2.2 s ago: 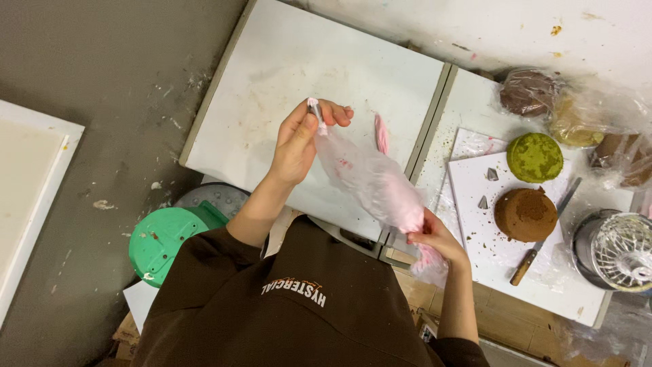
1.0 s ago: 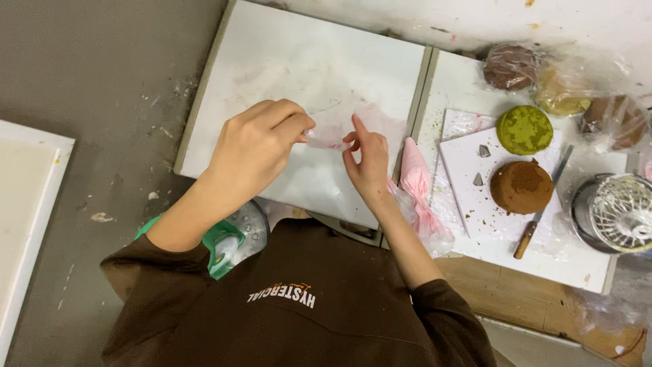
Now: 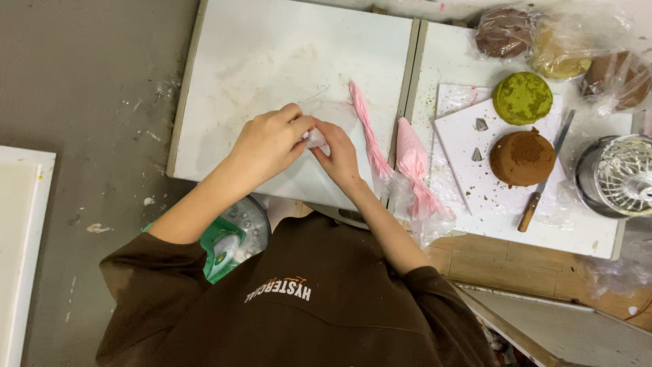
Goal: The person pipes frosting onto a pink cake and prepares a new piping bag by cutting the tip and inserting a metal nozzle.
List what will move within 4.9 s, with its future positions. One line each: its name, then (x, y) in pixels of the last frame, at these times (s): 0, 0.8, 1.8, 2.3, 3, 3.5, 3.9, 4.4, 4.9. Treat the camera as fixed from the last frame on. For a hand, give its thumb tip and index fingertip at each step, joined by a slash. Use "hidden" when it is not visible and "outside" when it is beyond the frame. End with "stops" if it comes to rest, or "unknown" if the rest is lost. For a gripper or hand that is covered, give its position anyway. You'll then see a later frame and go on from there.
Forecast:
pink-stained clear piping bag: (331, 122) (451, 101) (528, 88) (344, 126) (354, 142) (371, 158) (382, 168) (344, 106) (353, 123)
metal piping nozzle: (307, 136) hidden hidden (497, 122) stops
metal piping nozzle: (477, 155) (477, 155) (475, 154) (474, 153) hidden hidden hidden (297, 142) (273, 117)
left hand: (305, 143)/(308, 127) (410, 138)/(432, 129) (531, 90)/(540, 40) (293, 100)/(310, 99) (313, 145)/(330, 140) (341, 152)/(352, 148) (330, 148)/(356, 147) (290, 132)/(306, 123) (274, 115)/(293, 110)
right hand: (313, 148)/(315, 121) (414, 124)/(468, 95) (507, 125)/(572, 93) (469, 155)/(478, 152) (341, 159)/(344, 147) (345, 182)/(329, 153) (343, 168)/(334, 138) (393, 145)/(389, 128) (430, 176)/(441, 154)

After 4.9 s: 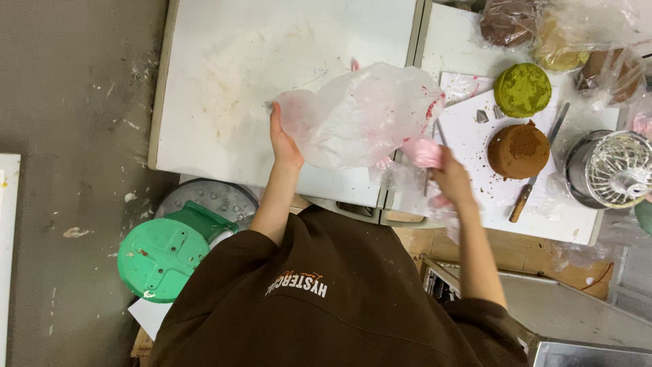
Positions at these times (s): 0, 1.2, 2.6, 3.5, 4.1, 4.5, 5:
full pink frosting bag: (424, 156) (403, 151) (394, 175) (409, 183) (404, 185) (407, 181) (405, 188)
pink-stained clear piping bag: (359, 114) (406, 154) (403, 196) (424, 200) (427, 204) (423, 202) (417, 201)
metal piping nozzle: (271, 106) (324, 74) (364, 116) (364, 132) (355, 143) (362, 126) (362, 133)
left hand: (273, 105)/(293, 99) (357, 108)/(368, 97) (401, 166)/(403, 155) (355, 112)/(362, 109) (357, 116)/(337, 137) (377, 150)/(396, 134) (377, 146)/(384, 135)
right hand: (432, 167)/(444, 145) (412, 176)/(408, 169) (378, 181)/(378, 168) (414, 201)/(414, 186) (422, 204)/(424, 190) (393, 191)/(395, 176) (384, 188)/(387, 171)

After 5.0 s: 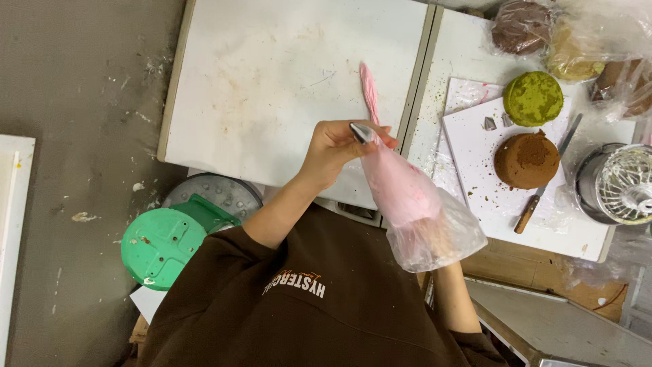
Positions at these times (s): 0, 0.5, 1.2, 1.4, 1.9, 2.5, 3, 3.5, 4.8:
full pink frosting bag: (404, 191) (404, 194) (402, 183) (400, 180) (425, 178) (435, 168) (438, 168) (438, 168) (434, 186)
pink-stained clear piping bag: (416, 204) (414, 207) (404, 187) (401, 182) (427, 177) (445, 169) (450, 168) (450, 168) (447, 195)
metal piping nozzle: (361, 133) (362, 132) (341, 81) (326, 83) (318, 121) (360, 143) (415, 204) (466, 229) (513, 247)
thin twisted pink piping bag: (370, 95) (370, 95) (370, 95) (370, 95) (370, 95) (370, 95) (370, 95) (388, 120) (469, 125)
left hand: (374, 146)/(383, 135) (375, 149)/(384, 148) (339, 83)/(356, 78) (320, 79)/(332, 78) (323, 119)/(324, 116) (358, 147)/(359, 140) (411, 205)/(421, 198) (373, 119)/(369, 112) (459, 131)/(434, 109)
right hand: (383, 190)/(387, 173) (383, 193)/(387, 177) (394, 207)/(401, 191) (395, 212)/(402, 198) (416, 205)/(426, 192) (436, 201)/(450, 190) (421, 211)/(426, 194) (468, 233)/(471, 221) (515, 253)/(516, 242)

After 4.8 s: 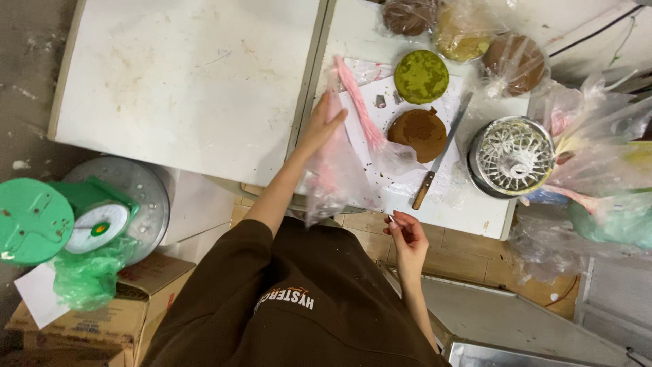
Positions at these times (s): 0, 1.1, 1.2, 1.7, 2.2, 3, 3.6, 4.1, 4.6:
full pink frosting bag: (326, 163) (330, 121) stops
pink-stained clear piping bag: (338, 171) (336, 151) stops
metal piping nozzle: (392, 219) (347, 213) (344, 209) (247, 169) (184, 105) hidden hidden (137, 87) hidden
white frosting piping bag: hidden hidden hidden (207, 104) (207, 104) (207, 104) (185, 91) (90, 49) (173, 60)
left hand: (343, 107)/(326, 88) (243, 74)/(213, 30) (220, 77)/(182, 33) (117, 112)/(71, 78) (150, 167)/(136, 149) (176, 154)/(165, 142) (128, 134)/(119, 125) outside (58, 70)/(11, 25)
right hand: (394, 225)/(396, 214) (345, 222)/(353, 210) (342, 216)/(347, 204) (251, 172)/(248, 158) (188, 109)/(187, 101) (219, 103)/(217, 100) (197, 89)/(197, 86) (145, 85)/(141, 83) (180, 75)/(181, 72)

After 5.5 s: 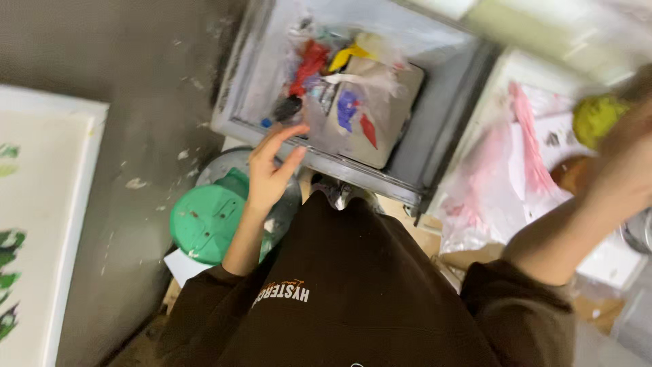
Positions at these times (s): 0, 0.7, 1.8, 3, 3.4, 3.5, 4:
metal piping nozzle: hidden (439, 259) outside outside outside outside outside
left hand: (297, 147)/(293, 125) (478, 227)/(477, 217) outside outside outside outside outside

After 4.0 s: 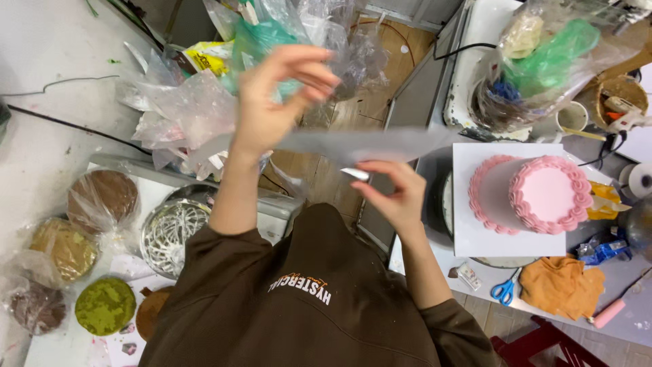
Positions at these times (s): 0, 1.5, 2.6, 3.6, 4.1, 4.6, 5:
metal piping nozzle: (356, 174) (438, 263) stops
clean clear piping bag: (341, 143) (382, 302) (377, 303) (419, 348) outside outside outside
blue-handled scissors: (505, 288) (505, 288) (505, 288) (499, 294) (486, 365) (473, 359) (478, 350)
left hand: (320, 89)/(320, 57) (382, 339)/(372, 304) (350, 310)/(331, 280) (413, 337)/(417, 319) outside/(451, 357) outside/(447, 366) outside/(445, 366)
right hand: (356, 186)/(365, 166) (411, 322)/(402, 288) (408, 297)/(414, 303) (493, 300)/(510, 299) outside/(465, 346) outside/(456, 345) (477, 358)/(463, 336)

